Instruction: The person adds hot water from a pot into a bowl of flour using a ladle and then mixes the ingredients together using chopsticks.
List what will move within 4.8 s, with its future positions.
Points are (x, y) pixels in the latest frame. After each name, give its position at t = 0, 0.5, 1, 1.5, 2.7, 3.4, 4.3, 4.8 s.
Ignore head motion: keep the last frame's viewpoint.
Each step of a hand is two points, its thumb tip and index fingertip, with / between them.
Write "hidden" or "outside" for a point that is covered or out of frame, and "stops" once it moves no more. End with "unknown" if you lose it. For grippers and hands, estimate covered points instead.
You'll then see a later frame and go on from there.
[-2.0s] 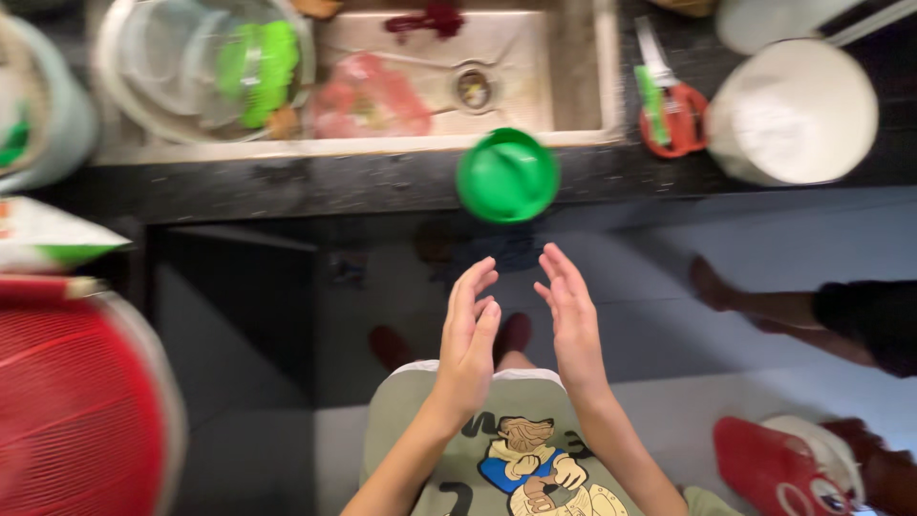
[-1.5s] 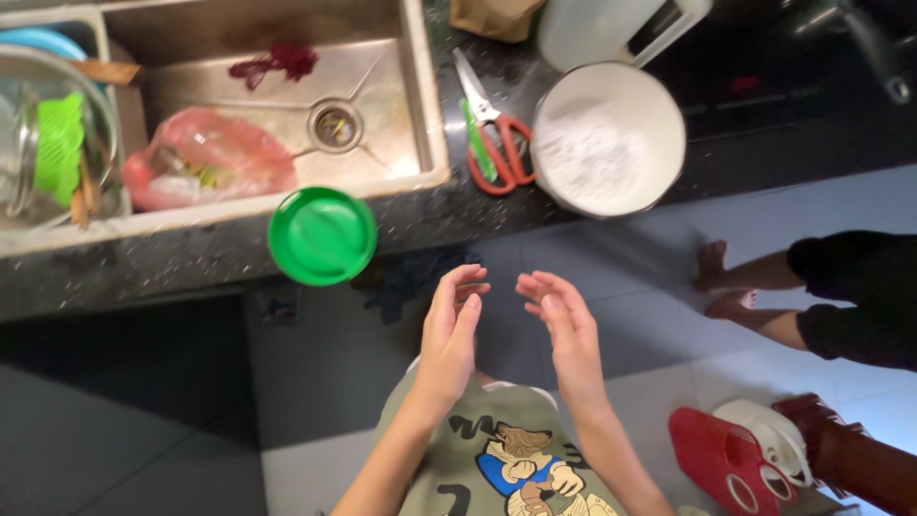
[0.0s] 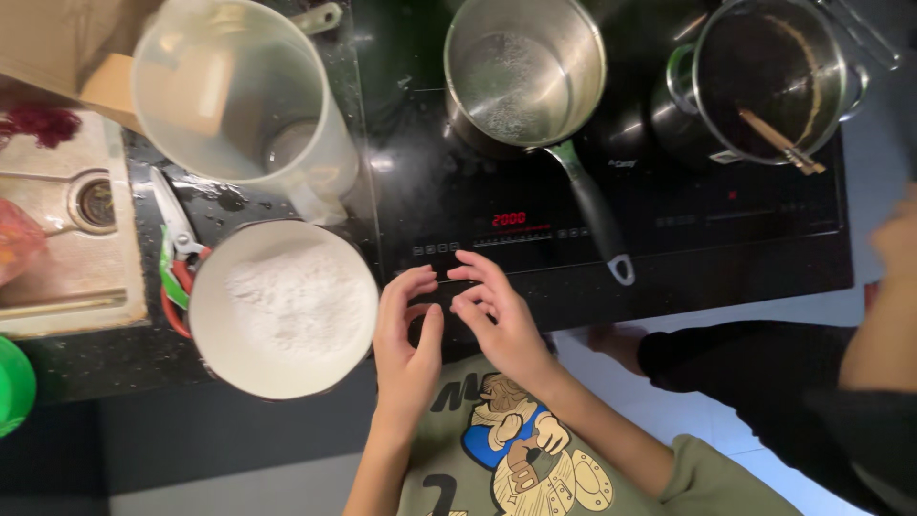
long steel ladle: (312, 20) (312, 20) (312, 20) (312, 20) outside (286, 294) (513, 288) (528, 247)
left hand: (437, 308)/(428, 269) (416, 281)/(405, 250) (311, 313)/(293, 286) (177, 259)/(114, 222) (66, 186)/(8, 146) (347, 288)/(373, 275) (520, 284)/(539, 272) (438, 302)/(485, 288)
right hand: (457, 303)/(461, 253) (454, 279)/(447, 246) (380, 162)/(376, 121) (294, 94)/(298, 49) outside (539, 210)/(520, 235) (666, 234)/(631, 269) (715, 213)/(670, 255)

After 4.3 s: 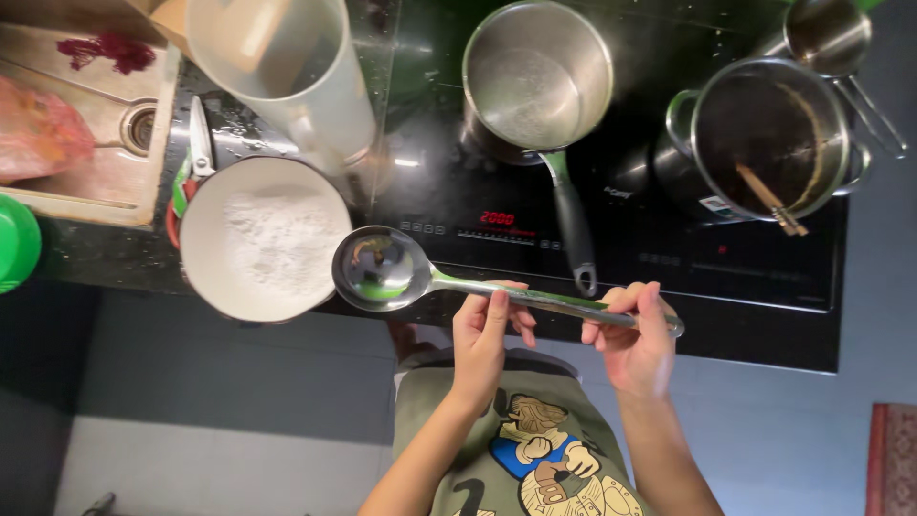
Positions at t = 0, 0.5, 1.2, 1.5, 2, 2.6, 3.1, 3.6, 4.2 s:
long steel ladle: (480, 288) (518, 261) (461, 262) (434, 283) (469, 278) (491, 256) (486, 253) stops
left hand: (498, 294)/(523, 290) (418, 291)/(472, 294) (341, 297)/(370, 292) (406, 306)/(406, 243) (468, 266)/(505, 248) (510, 242)/(536, 257) (503, 237)/(530, 254) (503, 232)/(530, 252) (498, 227)/(521, 249)
right hand: (661, 286)/(617, 313) (720, 279)/(661, 309) (618, 273)/(563, 305) (576, 286)/(532, 313) (629, 306)/(585, 313) (630, 286)/(592, 298) (622, 277)/(590, 289) stops

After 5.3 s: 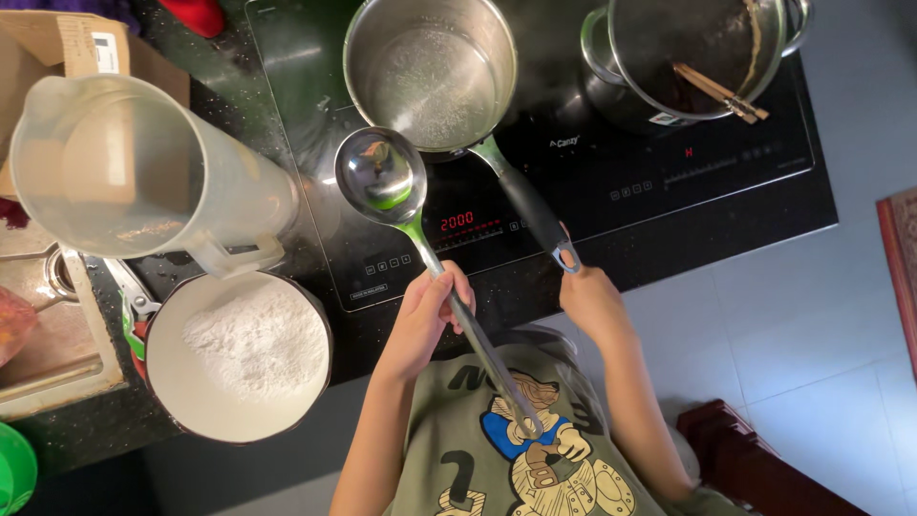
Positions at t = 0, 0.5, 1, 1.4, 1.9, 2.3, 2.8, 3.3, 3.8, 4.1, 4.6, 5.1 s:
long steel ladle: (433, 265) (417, 285) (422, 305) (422, 310) (429, 313) (438, 309) (440, 314) (438, 295) (461, 275) (486, 274) (502, 265) (510, 281)
left hand: (448, 272)/(461, 297) (431, 292)/(445, 317) (436, 308)/(446, 334) (437, 317)/(444, 344) (442, 317)/(449, 344) (452, 315)/(457, 343) (449, 310)/(457, 339) (449, 297)/(469, 317) (478, 280)/(504, 293) (501, 285)/(525, 291) (493, 312)/(505, 313) (510, 310)/(518, 313)
right hand: (567, 265)/(569, 272) (549, 273)/(551, 251) (547, 270)/(547, 218) (554, 261)/(553, 210) (533, 263)/(550, 234) (585, 226)/(562, 230) (569, 265)/(555, 213) (487, 405)/(499, 321) (567, 312)/(566, 325) (615, 300)/(604, 316) (656, 320)/(613, 320) (664, 327)/(603, 339)

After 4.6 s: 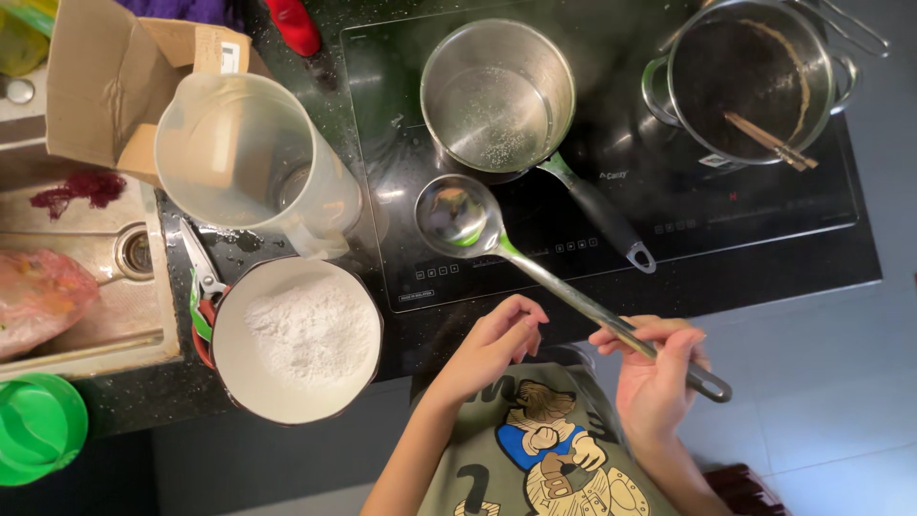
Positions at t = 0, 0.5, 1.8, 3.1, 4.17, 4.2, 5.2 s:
long steel ladle: (545, 277) (550, 293) (544, 247) (574, 180) (594, 188) (595, 187) (567, 196)
steel saucepan with black handle: (497, 102) (497, 102) (497, 102) (497, 102) (496, 112) (493, 114) (489, 164)
left hand: (533, 320)/(543, 323) (548, 321)/(555, 325) (542, 330)/(543, 331) (531, 318)/(529, 322) (588, 241)/(605, 225) (584, 237)/(604, 224) (430, 326)/(421, 293)
right hand: (691, 336)/(648, 335) (699, 345)/(637, 354) (578, 378)/(572, 345) (615, 209)/(596, 213) (663, 234)/(631, 243) (667, 235)/(632, 244) (629, 230)/(607, 240)

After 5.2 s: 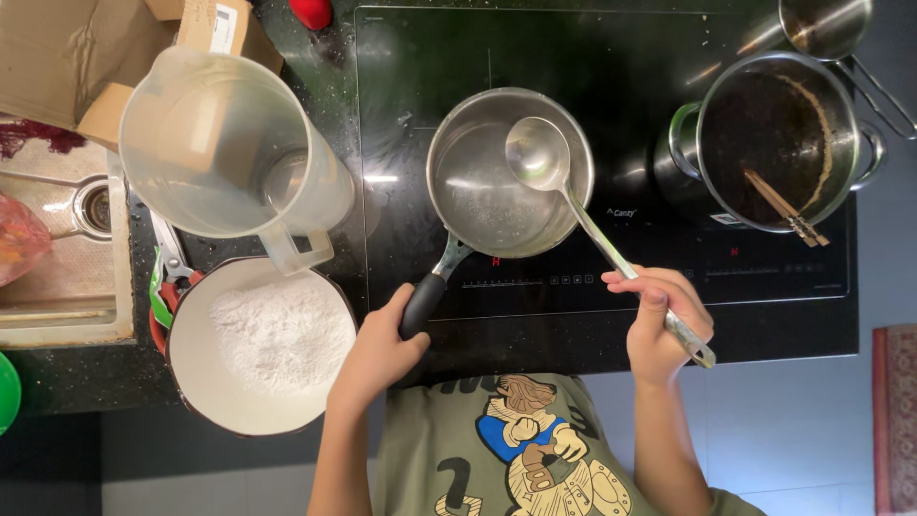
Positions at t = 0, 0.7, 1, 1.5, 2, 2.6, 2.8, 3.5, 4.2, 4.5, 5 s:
long steel ladle: (590, 228) (591, 238) (593, 235) (556, 239) (560, 235) (595, 233) (598, 234) (447, 298) (331, 384) (399, 335) (575, 261)
left hand: (422, 337)/(417, 299) (402, 304)/(377, 261) (396, 296)/(374, 258) (398, 300)/(380, 265) (422, 311)/(395, 273) (423, 328)/(393, 298) (399, 338)/(384, 315) (240, 480)/(281, 476) (213, 476)/(254, 478) (228, 470)/(264, 471) (382, 430)/(393, 433)
right hand: (653, 278)/(624, 280) (655, 285)/(631, 281) (657, 283)/(631, 281) (650, 267)/(616, 280) (682, 265)/(637, 278) (746, 285)/(696, 309) (770, 295)/(718, 313) (605, 286)/(573, 335) (386, 491)/(426, 433) (514, 395)/(508, 393) (764, 309)/(712, 355)

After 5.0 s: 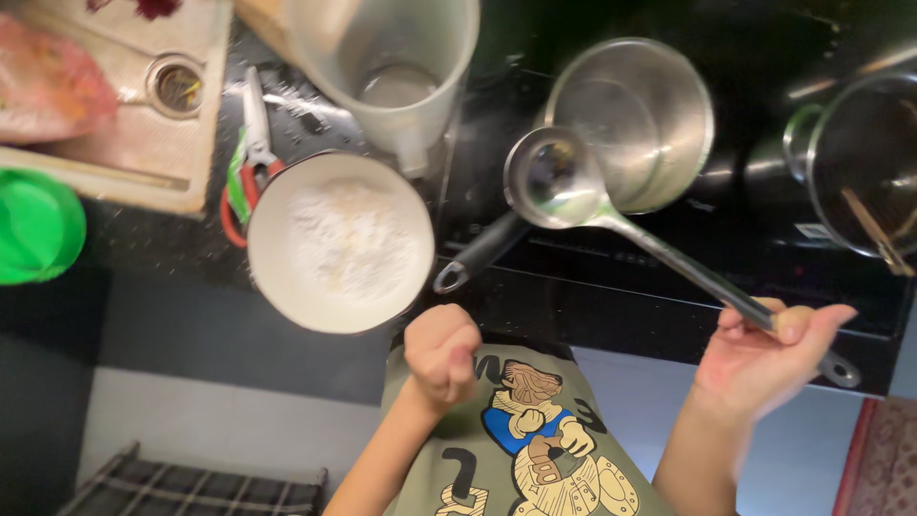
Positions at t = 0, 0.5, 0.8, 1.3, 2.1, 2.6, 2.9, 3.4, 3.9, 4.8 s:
long steel ladle: (652, 244) (716, 239) (699, 227) (657, 220) (661, 238) (513, 256) (448, 286) (488, 276) (691, 214) (678, 218)
left hand: (470, 340)/(467, 352) (562, 315)/(547, 332) (564, 308)/(550, 325) (552, 308)/(538, 327) (484, 336)/(480, 352) (372, 372)/(386, 383) (343, 382)/(360, 392) (366, 366)/(381, 377) (486, 324)/(480, 341) (561, 271)/(551, 287)
right hand: (844, 321)/(776, 356) (802, 322)/(744, 313) (786, 278)/(737, 292) (795, 254)/(744, 273) (860, 292)/(802, 328) (670, 274)/(625, 312) (565, 339)/(542, 356) (632, 331)/(589, 350) (877, 307)/(810, 335) (802, 260)/(750, 277)

